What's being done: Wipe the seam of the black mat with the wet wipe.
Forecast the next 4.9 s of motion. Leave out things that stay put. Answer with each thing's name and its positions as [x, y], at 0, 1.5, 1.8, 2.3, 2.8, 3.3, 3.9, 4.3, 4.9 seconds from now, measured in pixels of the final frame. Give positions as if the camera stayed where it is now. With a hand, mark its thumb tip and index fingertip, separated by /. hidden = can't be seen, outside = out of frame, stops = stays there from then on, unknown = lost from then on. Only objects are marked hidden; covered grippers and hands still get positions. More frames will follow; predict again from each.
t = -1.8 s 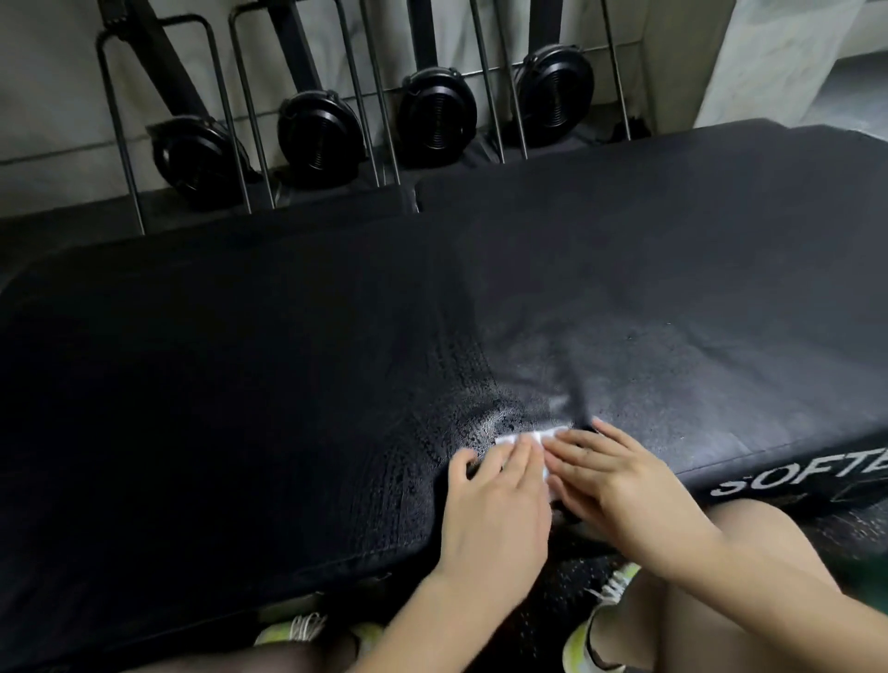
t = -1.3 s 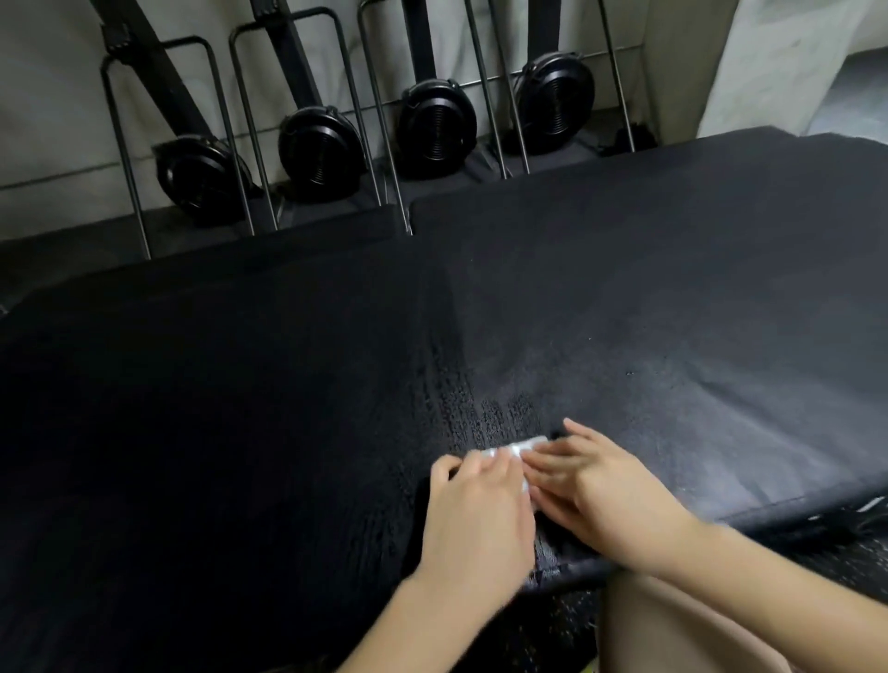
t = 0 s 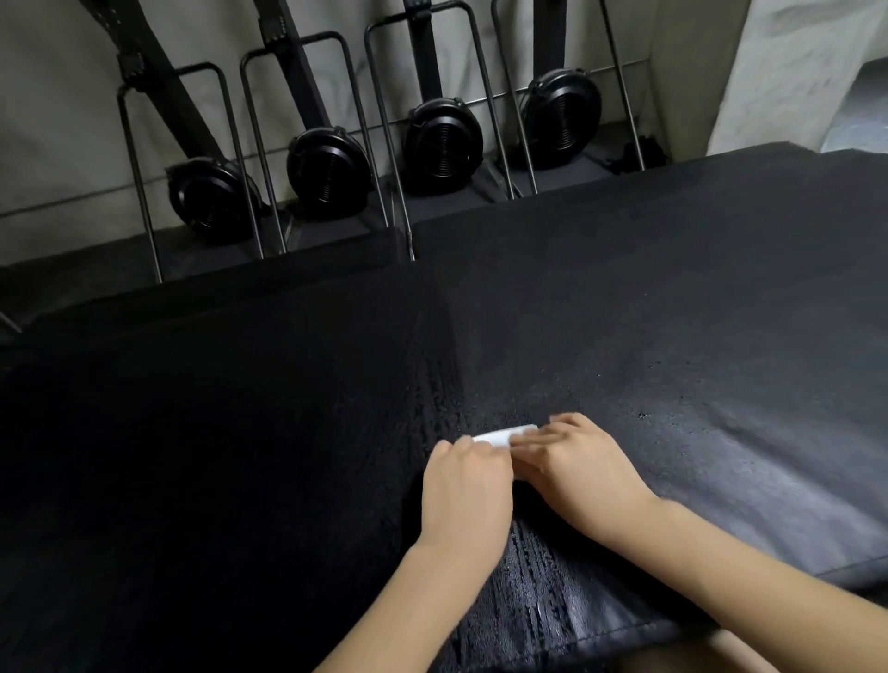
white wet wipe: [505, 441] [471, 339] [464, 319] [468, 311] [469, 322] [450, 267] [477, 253] [489, 268] [510, 302]
left hand: [487, 506]/[499, 502] [463, 350]/[471, 337] [455, 333]/[465, 324] [454, 324]/[469, 310] [455, 337]/[470, 322] [439, 279]/[457, 267] [465, 267]/[475, 265] [481, 281]/[491, 275] [507, 312]/[519, 306]
right hand: [519, 459]/[525, 473] [474, 349]/[477, 346] [465, 326]/[462, 324] [461, 321]/[449, 312] [472, 332]/[482, 338] [451, 272]/[467, 276] [474, 259]/[498, 261] [488, 275]/[498, 278] [517, 316]/[534, 320]

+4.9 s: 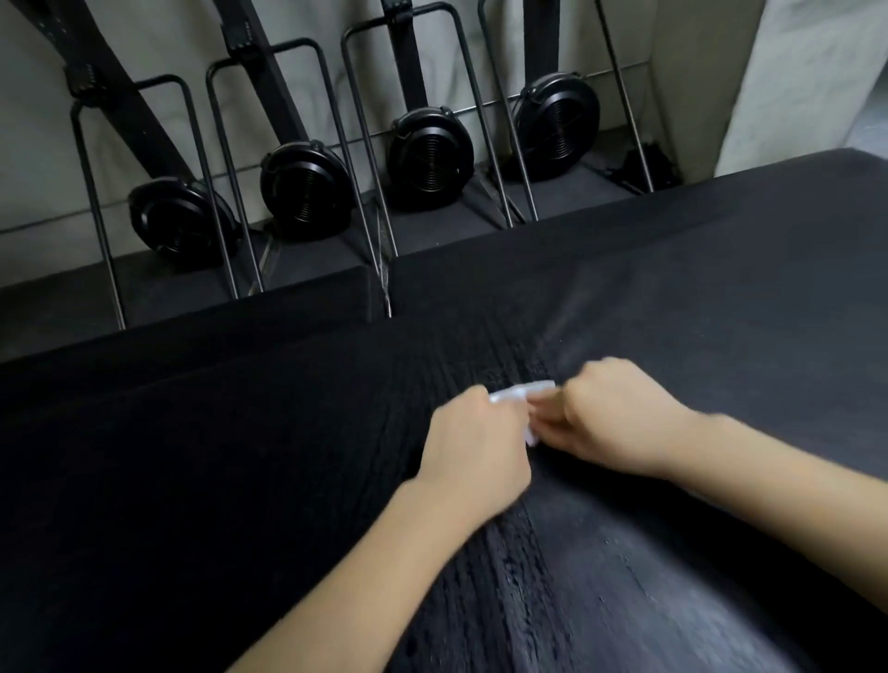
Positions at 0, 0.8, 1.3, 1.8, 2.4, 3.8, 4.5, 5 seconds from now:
white wet wipe: [523, 398] [594, 568] [606, 580] outside outside outside outside outside
left hand: [521, 420]/[537, 405] [590, 615]/[591, 575] [597, 629]/[612, 585] outside outside outside outside outside
right hand: [536, 421]/[559, 420] [623, 608]/[638, 609] [611, 606]/[618, 579] outside outside outside outside outside

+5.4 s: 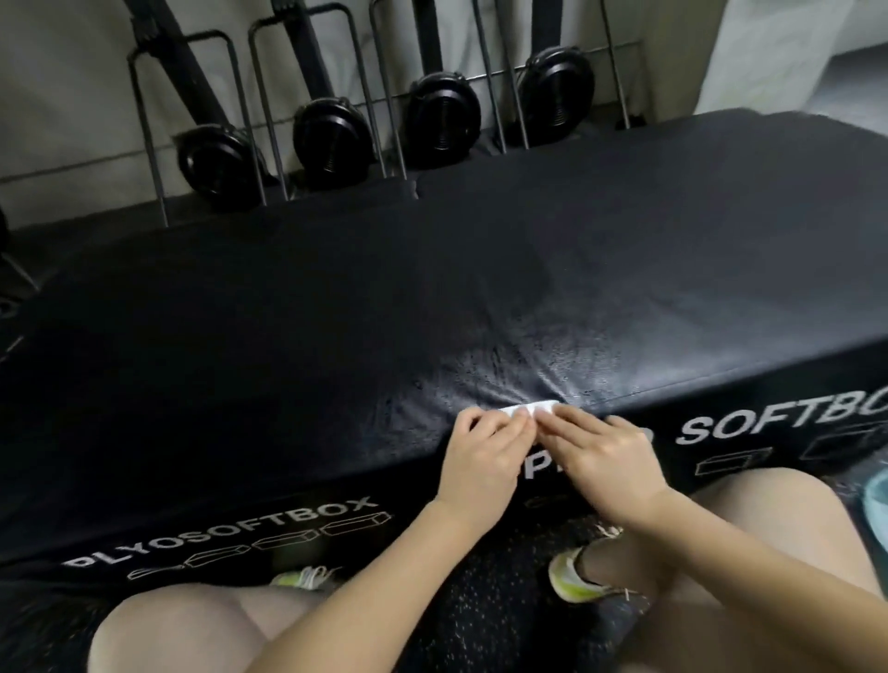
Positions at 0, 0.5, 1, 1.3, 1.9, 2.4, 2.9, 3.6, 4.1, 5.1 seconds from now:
white wet wipe: [530, 412] [525, 410] [230, 485] [249, 479] [583, 393] [601, 311] [567, 232] [562, 229] [559, 256] [545, 216]
large black padded mat: [451, 298] [451, 298] [451, 298] [451, 298] [451, 298] [451, 298] [451, 298] [451, 298] [451, 298] [431, 262]
left hand: [516, 436]/[529, 425] [523, 437]/[529, 423] [265, 508]/[276, 485] [281, 495]/[289, 480] [581, 428]/[582, 420] [593, 379]/[594, 352] [559, 272]/[559, 260] [556, 266]/[559, 249] [554, 297]/[565, 276] [309, 374]/[369, 305]
right hand: [558, 445]/[541, 434] [549, 440]/[535, 426] [293, 509]/[284, 497] [317, 507]/[302, 493] [604, 432]/[589, 415] [600, 364]/[594, 361] [570, 269]/[565, 283] [566, 269]/[564, 276] [579, 298]/[568, 290] [481, 329]/[467, 280]

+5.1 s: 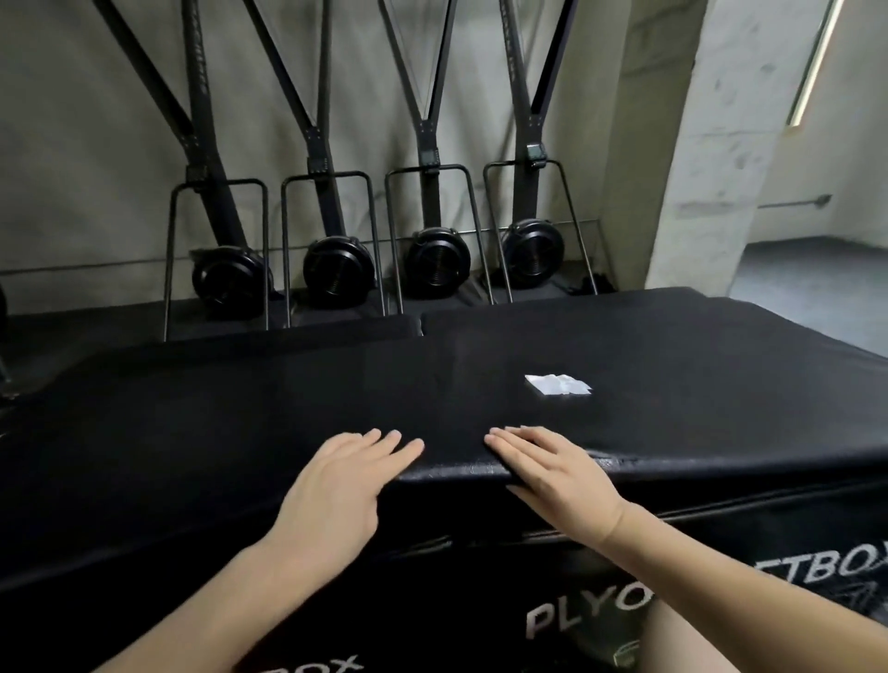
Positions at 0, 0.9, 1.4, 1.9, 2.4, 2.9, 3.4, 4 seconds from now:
white wet wipe: [558, 384] [558, 384] [381, 451] [388, 443] [393, 396] [388, 379] stops
large black padded mat: [437, 395] [295, 478] [330, 502] stops
left hand: [343, 511]/[406, 448] outside/[166, 620] [374, 471]/[384, 473] [385, 477]/[387, 475] [375, 409]/[397, 403] [384, 386]/[394, 386] [384, 403]/[393, 402] [368, 428]/[379, 416]
right hand: [503, 476]/[492, 430] [263, 645]/[247, 648] [404, 454]/[401, 459] [397, 459]/[400, 462] [411, 412]/[408, 415] [408, 390]/[400, 396] [413, 407]/[407, 409] [410, 405]/[407, 409]

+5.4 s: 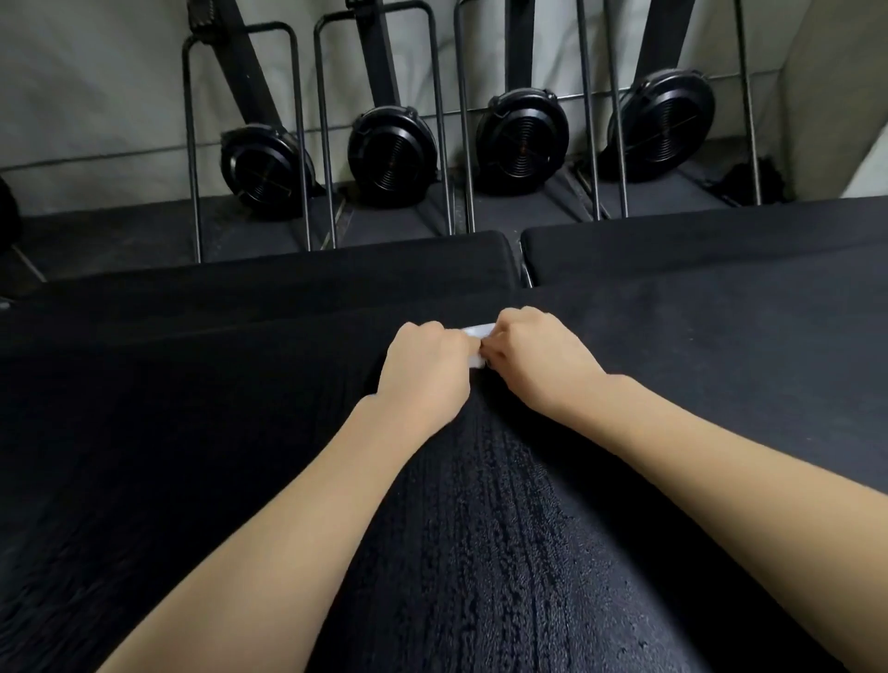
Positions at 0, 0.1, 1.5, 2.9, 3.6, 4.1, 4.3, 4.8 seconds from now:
white wet wipe: [479, 343] [480, 366] [532, 332] [551, 357] [575, 428] [608, 555] [611, 568] [609, 566]
left hand: [452, 352]/[473, 354] [452, 374]/[476, 369] [524, 337]/[527, 343] [545, 366]/[555, 373] [576, 433]/[578, 428] [587, 591]/[597, 573] [596, 602]/[605, 583] [600, 604]/[609, 578]
right hand: [509, 354]/[515, 367] [517, 389]/[518, 401] [543, 338]/[556, 345] [563, 362]/[577, 372] [597, 437]/[608, 465] [635, 569]/[666, 622] [640, 581]/[676, 640] [637, 584]/[662, 629]

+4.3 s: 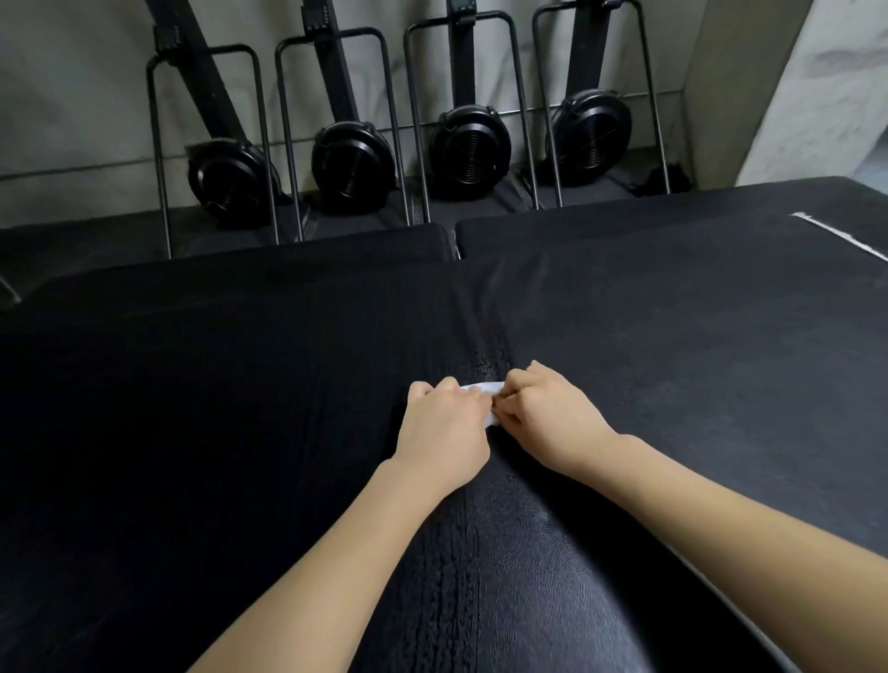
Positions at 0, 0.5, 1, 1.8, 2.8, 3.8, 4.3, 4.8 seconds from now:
white wet wipe: [487, 400] [485, 397] [492, 435] [509, 502] [518, 580] outside outside outside
left hand: [473, 409]/[483, 406] [474, 408]/[485, 403] [480, 453]/[492, 452] [506, 518]/[516, 502] [507, 617]/[521, 591] outside outside outside
right hand: [509, 414]/[523, 434] [505, 411]/[515, 430] [511, 443]/[527, 466] [528, 511]/[543, 534] [544, 596]/[560, 630] outside outside outside

